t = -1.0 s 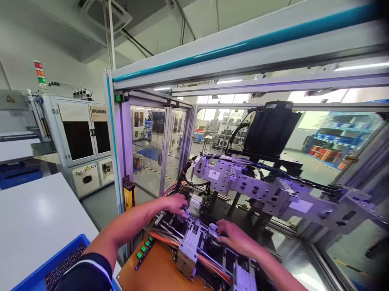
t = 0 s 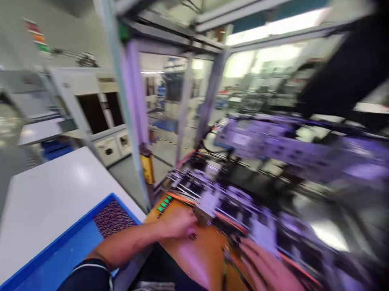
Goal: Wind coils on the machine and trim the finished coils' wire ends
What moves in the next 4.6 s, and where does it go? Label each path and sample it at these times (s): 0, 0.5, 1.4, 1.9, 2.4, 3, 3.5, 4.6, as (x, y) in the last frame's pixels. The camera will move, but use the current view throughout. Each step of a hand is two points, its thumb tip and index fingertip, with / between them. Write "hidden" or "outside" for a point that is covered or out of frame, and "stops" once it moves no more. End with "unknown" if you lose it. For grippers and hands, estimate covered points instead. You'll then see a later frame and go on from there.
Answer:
copper-wound stator coil: (192, 234) (193, 223) stops
copper-wound stator coil: (210, 216) (197, 230) stops
copper-wound stator coil: hidden (304, 222) hidden hidden hidden hidden hidden (188, 229)
copper-wound stator coil: hidden outside outside (291, 258) (206, 237) stops
copper-wound stator coil: hidden hidden hidden outside outside outside (232, 267) (254, 277)
left hand: (202, 235)/(198, 230) (300, 228)/(309, 222) (335, 225)/(329, 226) (225, 277)/(226, 273) (199, 275)/(196, 276) (215, 283)/(211, 280) outside/(230, 267) (199, 251)/(199, 238)
right hand: (264, 268)/(247, 249) outside outside outside (214, 253)/(213, 248) outside/(236, 289) (230, 277)/(240, 261) (257, 287)/(252, 283)

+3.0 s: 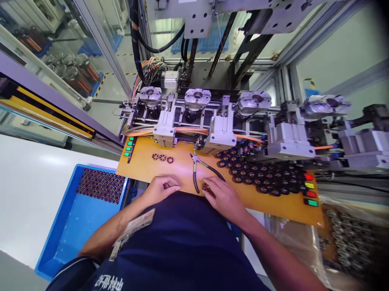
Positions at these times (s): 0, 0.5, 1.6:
copper-wound stator coil: (206, 188) (187, 182) (208, 170)
left hand: (183, 189)/(181, 187) (191, 203)/(189, 177) (163, 179)/(161, 167)
right hand: (203, 187)/(199, 181) (189, 186)/(194, 170) (212, 174)/(208, 173)

